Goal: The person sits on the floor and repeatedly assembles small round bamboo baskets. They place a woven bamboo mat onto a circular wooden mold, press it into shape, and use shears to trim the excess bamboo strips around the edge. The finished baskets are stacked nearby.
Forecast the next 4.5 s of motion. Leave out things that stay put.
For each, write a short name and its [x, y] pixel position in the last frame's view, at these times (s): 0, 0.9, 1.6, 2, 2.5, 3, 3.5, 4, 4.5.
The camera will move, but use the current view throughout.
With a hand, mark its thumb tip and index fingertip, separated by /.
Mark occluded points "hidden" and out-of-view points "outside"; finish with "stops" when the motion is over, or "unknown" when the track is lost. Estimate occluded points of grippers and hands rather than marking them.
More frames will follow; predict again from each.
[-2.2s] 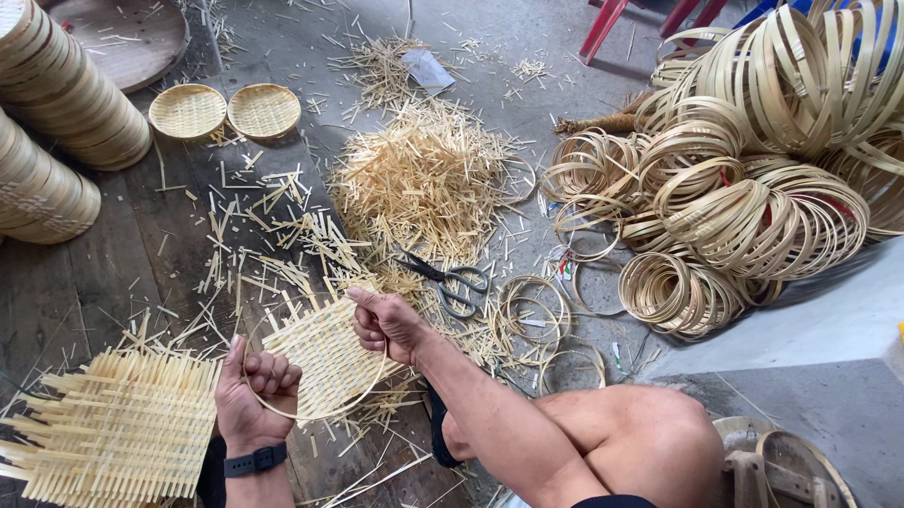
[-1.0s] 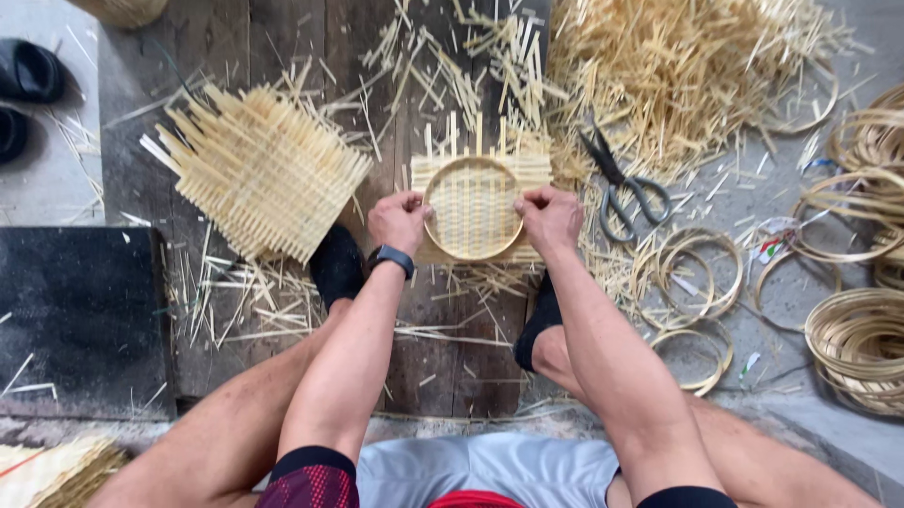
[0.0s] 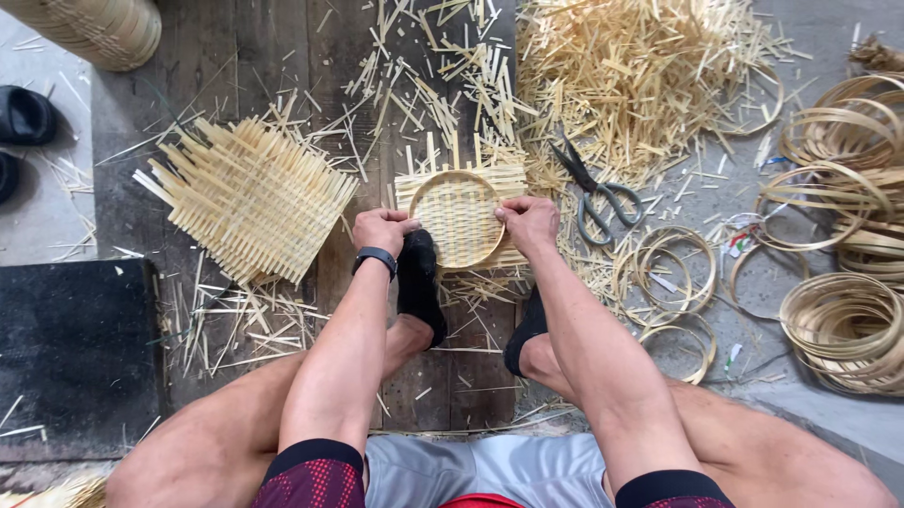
woven bamboo mat (basket body): [460, 216] [497, 204] [497, 223] [497, 219] [500, 220] [504, 219] [503, 221] [502, 221] [483, 229]
thin bamboo hoop: [456, 219] [474, 215] [487, 231] [483, 226] [486, 224] [488, 222] [487, 226] [489, 227] [474, 230]
left hand: [415, 224]/[403, 218] [454, 173]/[451, 161] [476, 174]/[474, 170] [480, 173]/[477, 168] [480, 167]/[476, 160] [481, 167]/[478, 162] [482, 172]/[480, 169] [479, 172]/[477, 161] [468, 173]/[465, 176]
right hand: [498, 212]/[505, 204] [473, 246]/[475, 270] [473, 263]/[471, 274] [474, 259]/[471, 269] [480, 254]/[479, 257] [480, 257]/[477, 264] [479, 262]/[479, 270] [484, 261]/[492, 271] [486, 175]/[489, 180]

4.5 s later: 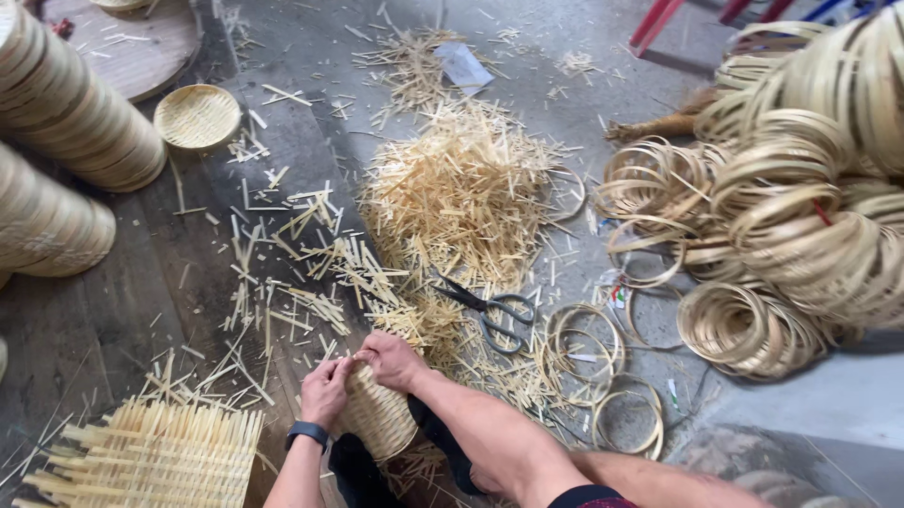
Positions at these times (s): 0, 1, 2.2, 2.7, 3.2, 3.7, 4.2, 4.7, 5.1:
woven bamboo mat (basket body): [376, 412] [376, 433] [358, 383] [377, 408] [381, 429] [392, 424] [388, 416] [391, 402] [380, 392]
thin bamboo hoop: [376, 409] [376, 433] [358, 383] [377, 420] [381, 438] [393, 435] [386, 425] [389, 418] [380, 407]
round wooden mold: hidden hidden [364, 422] [377, 420] [382, 439] [393, 435] [388, 424] [389, 418] [382, 407]
metal shears: [489, 310] [489, 310] [489, 310] [489, 310] [489, 310] [489, 310] [489, 310] [485, 377] [452, 384]
left hand: [348, 360]/[348, 362] [330, 422]/[332, 420] [334, 383]/[310, 371] [402, 466]/[402, 458] [308, 465]/[297, 451] [376, 441]/[343, 419] [406, 449]/[360, 406] [416, 424]/[353, 400] [411, 410]/[346, 401]
right hand: [362, 356]/[368, 358] [322, 400]/[344, 392] outside [479, 382]/[478, 362] [397, 464]/[352, 417] [400, 450]/[383, 403] [491, 385]/[508, 344] [502, 414]/[506, 402] [471, 417]/[487, 390]

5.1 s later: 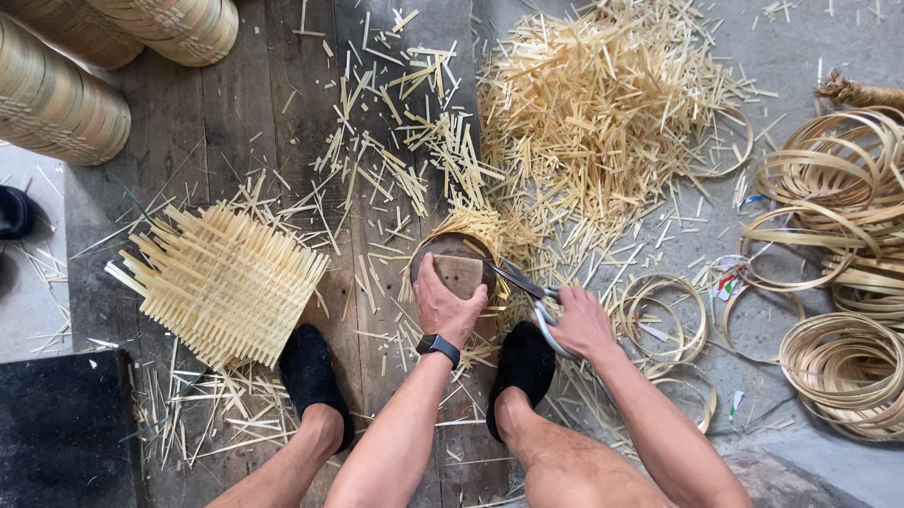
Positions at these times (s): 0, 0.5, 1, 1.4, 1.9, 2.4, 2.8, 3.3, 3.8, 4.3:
woven bamboo mat (basket body): [458, 258] [456, 259] [457, 271] [458, 278] [460, 279] [456, 287] [454, 289] [449, 286] [453, 290] [450, 295]
thin bamboo hoop: [453, 271] [454, 272] [457, 275] [458, 280] [460, 283] [456, 289] [454, 291] stops
round wooden mold: [455, 272] [454, 272] [459, 277] [460, 281] [462, 285] [459, 289] [457, 292] stops
metal shears: [540, 296] [525, 272] [522, 265] [527, 266] [525, 266] [522, 267] [529, 273] [520, 274] [516, 273] [508, 271]
left hand: [481, 286]/[424, 253] [482, 290]/[431, 248] [478, 302]/[442, 247] [471, 313]/[455, 251] [481, 313]/[442, 252] [467, 314]/[451, 256] [455, 321]/[463, 264] [471, 316]/[431, 258] [454, 329]/[464, 261] [466, 319]/[442, 263]
right hand: [534, 315]/[560, 297] [525, 286]/[553, 273] [526, 279]/[548, 273] [528, 282]/[552, 270] [532, 287]/[554, 267] [530, 282]/[549, 270] [536, 290]/[561, 274] [524, 288]/[550, 273] [521, 285]/[543, 267] [520, 289]/[539, 269]

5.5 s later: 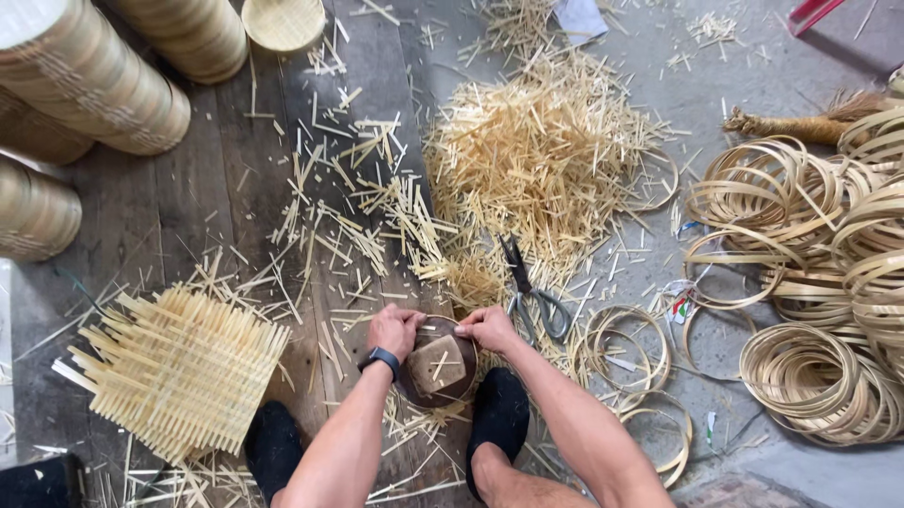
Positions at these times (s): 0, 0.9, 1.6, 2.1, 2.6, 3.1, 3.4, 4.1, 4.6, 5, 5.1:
woven bamboo mat (basket body): [435, 361] [415, 353] [386, 356] [376, 359] [324, 140] [330, 55] stops
thin bamboo hoop: [435, 361] [415, 353] [389, 356] [376, 359] [324, 140] [330, 55] stops
round wooden mold: [436, 363] [420, 340] [425, 339] [434, 340] [469, 347] [410, 338] [397, 342] hidden hidden hidden hidden
woven bamboo mat (basket body): [181, 371] [181, 371] [181, 371] [181, 371] [181, 371] [181, 371] [165, 362] [392, 352] [396, 345] [411, 337] [411, 334]
left hand: [421, 316]/[417, 315] [390, 359]/[395, 366] [410, 350]/[396, 337] [366, 318]/[369, 314] [334, 235]/[322, 231] [375, 340]/[365, 331] [264, 374]/[225, 350] [398, 413]/[410, 385] [355, 365]/[346, 360] [368, 356]/[355, 347] [369, 355]/[352, 344]
right hand: [457, 332]/[461, 330] [457, 346]/[451, 351] [436, 344]/[435, 335] [459, 341]/[448, 326] [496, 347]/[481, 331] [445, 335]/[432, 337] [427, 348]/[423, 347] [435, 348]/[435, 338] [430, 342]/[435, 334] [530, 313]/[541, 305] [591, 319]/[606, 314]

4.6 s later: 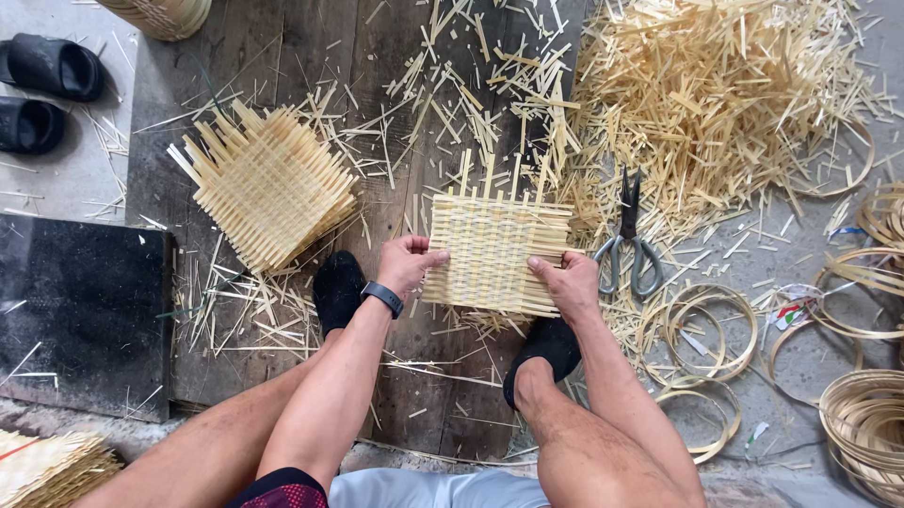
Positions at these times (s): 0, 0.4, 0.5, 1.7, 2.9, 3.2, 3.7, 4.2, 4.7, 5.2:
woven bamboo mat (basket body): [496, 251] [506, 250] [506, 246] [513, 243] stops
thin bamboo hoop: [710, 333] [710, 333] [710, 333] [578, 277] [462, 224] [501, 247] [510, 269] [503, 248] [502, 242] [504, 240]
left hand: [444, 255]/[436, 248] [460, 251]/[448, 239] [462, 251]/[447, 235] [526, 255]/[541, 268] [388, 174]/[418, 204] [409, 192]/[420, 233] [440, 194]/[434, 233] [456, 232]/[448, 236] [453, 236]/[452, 234] [459, 234]/[452, 229]
right hand: [530, 262]/[535, 256] [641, 272]/[655, 269] [703, 303]/[722, 305] [647, 266]/[643, 274] [485, 341]/[499, 334] [617, 218]/[571, 232] [569, 213]/[572, 258] [547, 250]/[555, 246] [551, 246]/[559, 243] [554, 243]/[560, 240]

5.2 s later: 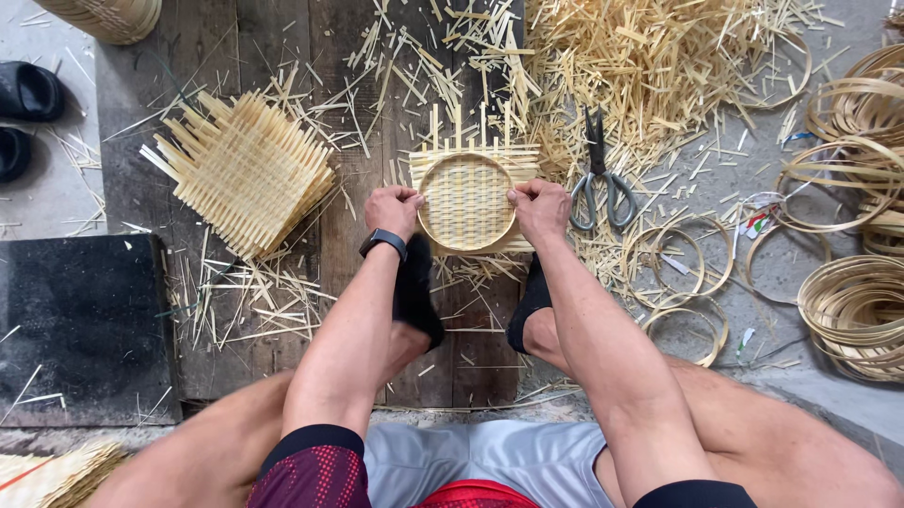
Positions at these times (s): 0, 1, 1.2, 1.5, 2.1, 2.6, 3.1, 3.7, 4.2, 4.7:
round wooden mold: hidden hidden hidden hidden hidden hidden hidden [456, 204] [459, 198] [475, 182]
metal shears: [599, 176] [599, 176] [599, 176] [599, 176] [599, 176] [599, 176] [599, 176] [587, 193] [604, 257] [576, 209]
woven bamboo mat (basket body): [472, 199] [472, 199] [480, 191] [481, 193] [467, 211] [461, 213] [465, 201] [455, 198] [462, 193] [480, 176]
thin bamboo hoop: [466, 202] [463, 198] [471, 195] [473, 198] [467, 204] [461, 209] [465, 202] [456, 204] [459, 198] [475, 181]
left hand: [421, 198]/[413, 194] [414, 184]/[410, 179] [463, 149]/[461, 144] [463, 146]/[461, 145] [461, 151]/[458, 156] [428, 156]/[434, 167] [435, 178]/[432, 168] [466, 256]/[448, 226] [468, 223]/[447, 171] [472, 220]/[482, 165]
right hand: [512, 193]/[517, 189] [505, 180]/[511, 191] [464, 236]/[463, 254] [463, 243]/[470, 259] [474, 150]/[477, 154] [461, 145]/[467, 158] [576, 113]/[586, 123] [577, 229]/[604, 209] [608, 272]/[611, 261] [566, 229]/[590, 229]

